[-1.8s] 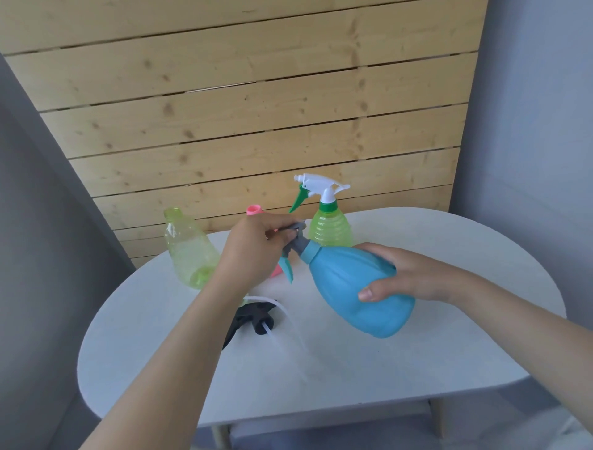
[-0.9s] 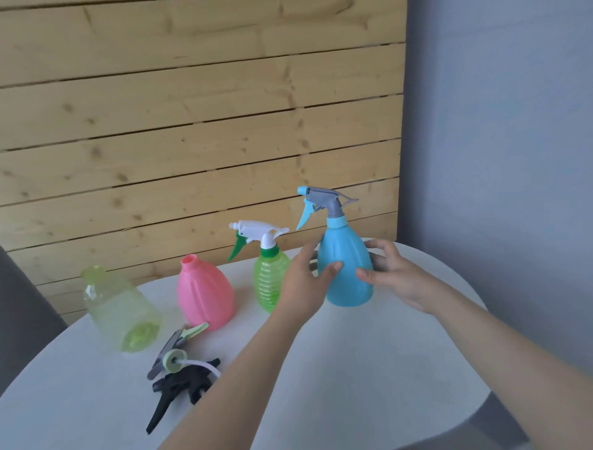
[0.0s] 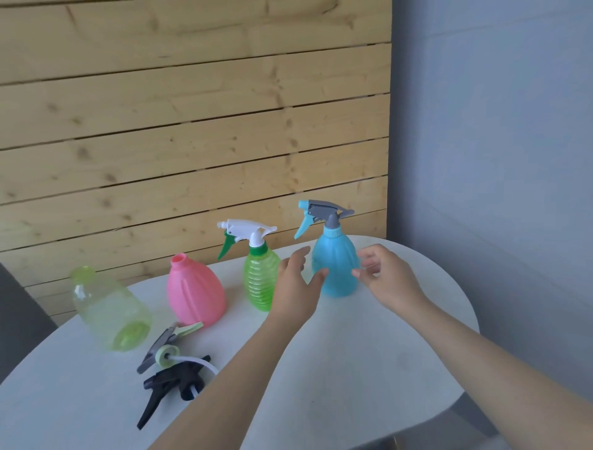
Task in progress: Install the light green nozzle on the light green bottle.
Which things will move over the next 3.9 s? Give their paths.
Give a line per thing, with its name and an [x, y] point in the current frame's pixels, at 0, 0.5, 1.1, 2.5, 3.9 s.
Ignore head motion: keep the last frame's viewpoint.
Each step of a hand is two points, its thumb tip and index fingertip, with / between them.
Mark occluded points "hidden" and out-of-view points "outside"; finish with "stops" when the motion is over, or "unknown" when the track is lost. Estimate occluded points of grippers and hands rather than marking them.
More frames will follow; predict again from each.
translucent light green bottle: [111, 312] [111, 312] [111, 312] [133, 327] [204, 325]
light green and gray spray nozzle: [165, 345] [165, 345] [165, 342] [152, 234] [294, 195]
left hand: [325, 267]/[307, 244] [239, 309]/[254, 302] [163, 343]/[158, 330] [134, 312]/[106, 292] [224, 319]/[201, 262]
right hand: [354, 270]/[357, 254] [278, 303]/[276, 294] [189, 357]/[196, 362] [205, 285]/[198, 290] [218, 258]/[215, 264]

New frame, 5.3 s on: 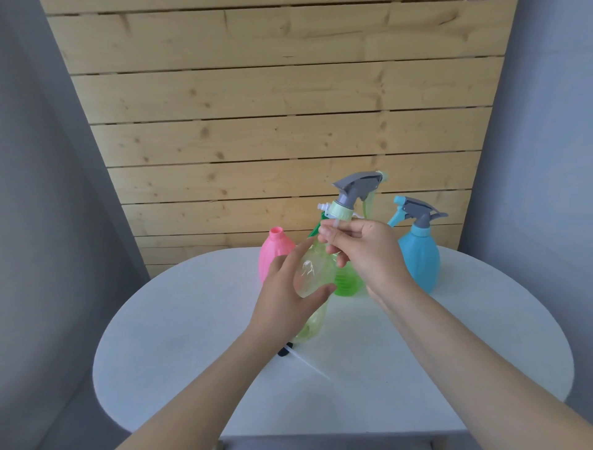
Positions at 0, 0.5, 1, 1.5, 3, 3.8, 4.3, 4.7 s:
translucent light green bottle: [311, 286] [304, 285] [298, 284] [288, 274] [282, 281] [281, 288] stops
light green and gray spray nozzle: [357, 188] [345, 204] [340, 211] [351, 225] [371, 263] [374, 282] [362, 275] [359, 279]
left hand: [334, 285]/[314, 235] [330, 281]/[308, 233] [325, 280]/[309, 233] [310, 281]/[300, 231] [317, 303]/[336, 256] [322, 314]/[335, 268] [324, 311]/[339, 260] [321, 312]/[321, 258]
right hand: [320, 226]/[319, 224] [336, 206]/[323, 218] [322, 222]/[334, 228] [335, 225]/[349, 209] [349, 266]/[348, 266] [340, 271]/[349, 279] [337, 285]/[336, 272] [335, 294]/[334, 278]

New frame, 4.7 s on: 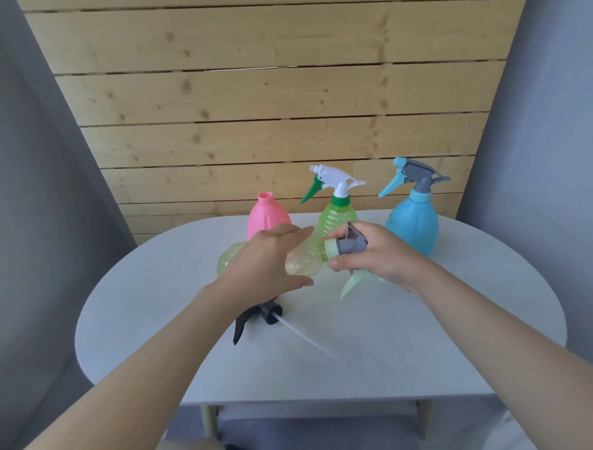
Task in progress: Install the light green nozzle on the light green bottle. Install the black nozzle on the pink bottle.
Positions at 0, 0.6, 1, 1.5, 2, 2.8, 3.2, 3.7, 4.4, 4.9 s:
translucent light green bottle: [269, 260] [264, 261] [262, 261] [261, 263] [240, 252] [201, 236] [207, 235] stops
light green and gray spray nozzle: [352, 246] [353, 257] [349, 256] [347, 258] [275, 189] [192, 180] [194, 184] [179, 176] [182, 172] [177, 171]
left hand: [311, 280]/[313, 224] [317, 280]/[318, 232] [310, 286]/[315, 235] [306, 285]/[311, 236] [265, 242]/[245, 204] [207, 225]/[185, 199] [229, 242]/[181, 216] [223, 243]/[184, 221] [228, 245]/[190, 220] [227, 236]/[179, 219]
right hand: [326, 262]/[326, 245] [317, 244]/[326, 256] [320, 266]/[330, 262] [312, 255]/[322, 259] [297, 218]/[297, 202] [273, 241]/[261, 229] [272, 243]/[261, 232] [274, 245]/[262, 233] stops

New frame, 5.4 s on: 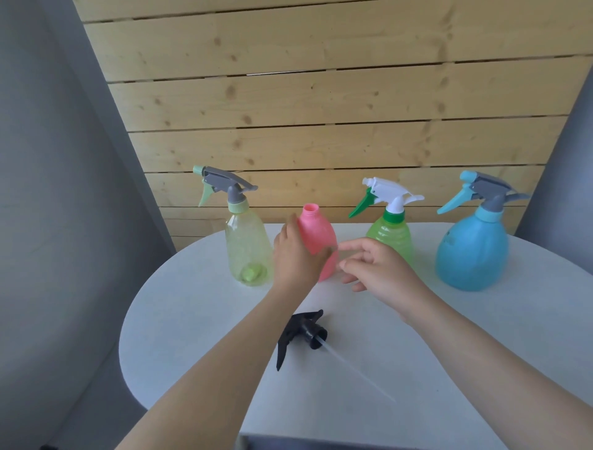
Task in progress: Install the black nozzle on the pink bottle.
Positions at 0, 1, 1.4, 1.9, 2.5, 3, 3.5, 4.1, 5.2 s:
pink bottle: [317, 241] [397, 314] [418, 306] [423, 311] [421, 303] [396, 314] [394, 325] [375, 291] [370, 287]
black spray nozzle: [301, 328] [304, 325] [284, 302] [267, 281] [260, 277] [307, 289] [315, 301] [288, 312] [284, 316]
left hand: [329, 239]/[300, 219] [324, 331]/[317, 317] [307, 312]/[291, 309] [288, 281]/[280, 283] [280, 280]/[274, 278] [340, 297]/[320, 269] [350, 322]/[341, 296] [327, 301]/[321, 291] [318, 309]/[311, 295]
right hand: [344, 262]/[335, 244] [385, 350]/[387, 262] [413, 346]/[408, 257] [429, 357]/[408, 270] [424, 349]/[409, 260] [403, 360]/[382, 269] [403, 376]/[376, 286] [410, 301]/[389, 262] [415, 297]/[398, 287]

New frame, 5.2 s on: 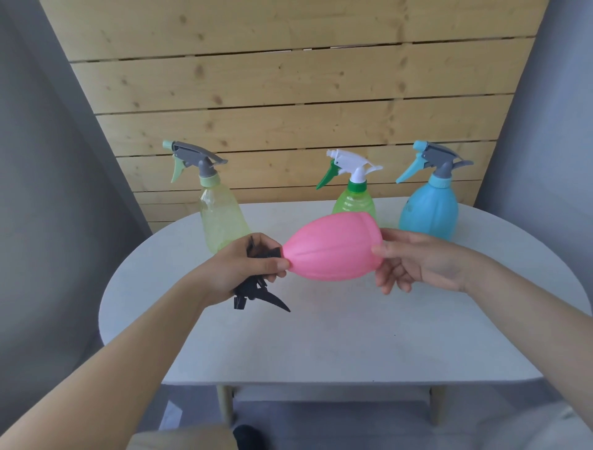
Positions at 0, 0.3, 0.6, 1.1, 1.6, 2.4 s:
pink bottle: [333, 247] [336, 254] [337, 254] [341, 246] [310, 229] [288, 224]
black spray nozzle: [257, 280] [260, 283] [258, 277] [260, 239] [255, 166] [271, 168]
left hand: [285, 267]/[279, 257] [296, 276]/[285, 261] [293, 262]/[283, 258] [268, 206]/[280, 221] [315, 223]/[284, 208] [308, 225]/[270, 193]
right hand: [369, 250]/[359, 247] [366, 235]/[347, 221] [362, 228]/[345, 234] [366, 223]/[346, 234] [332, 248]/[325, 228] [322, 252]/[315, 240]

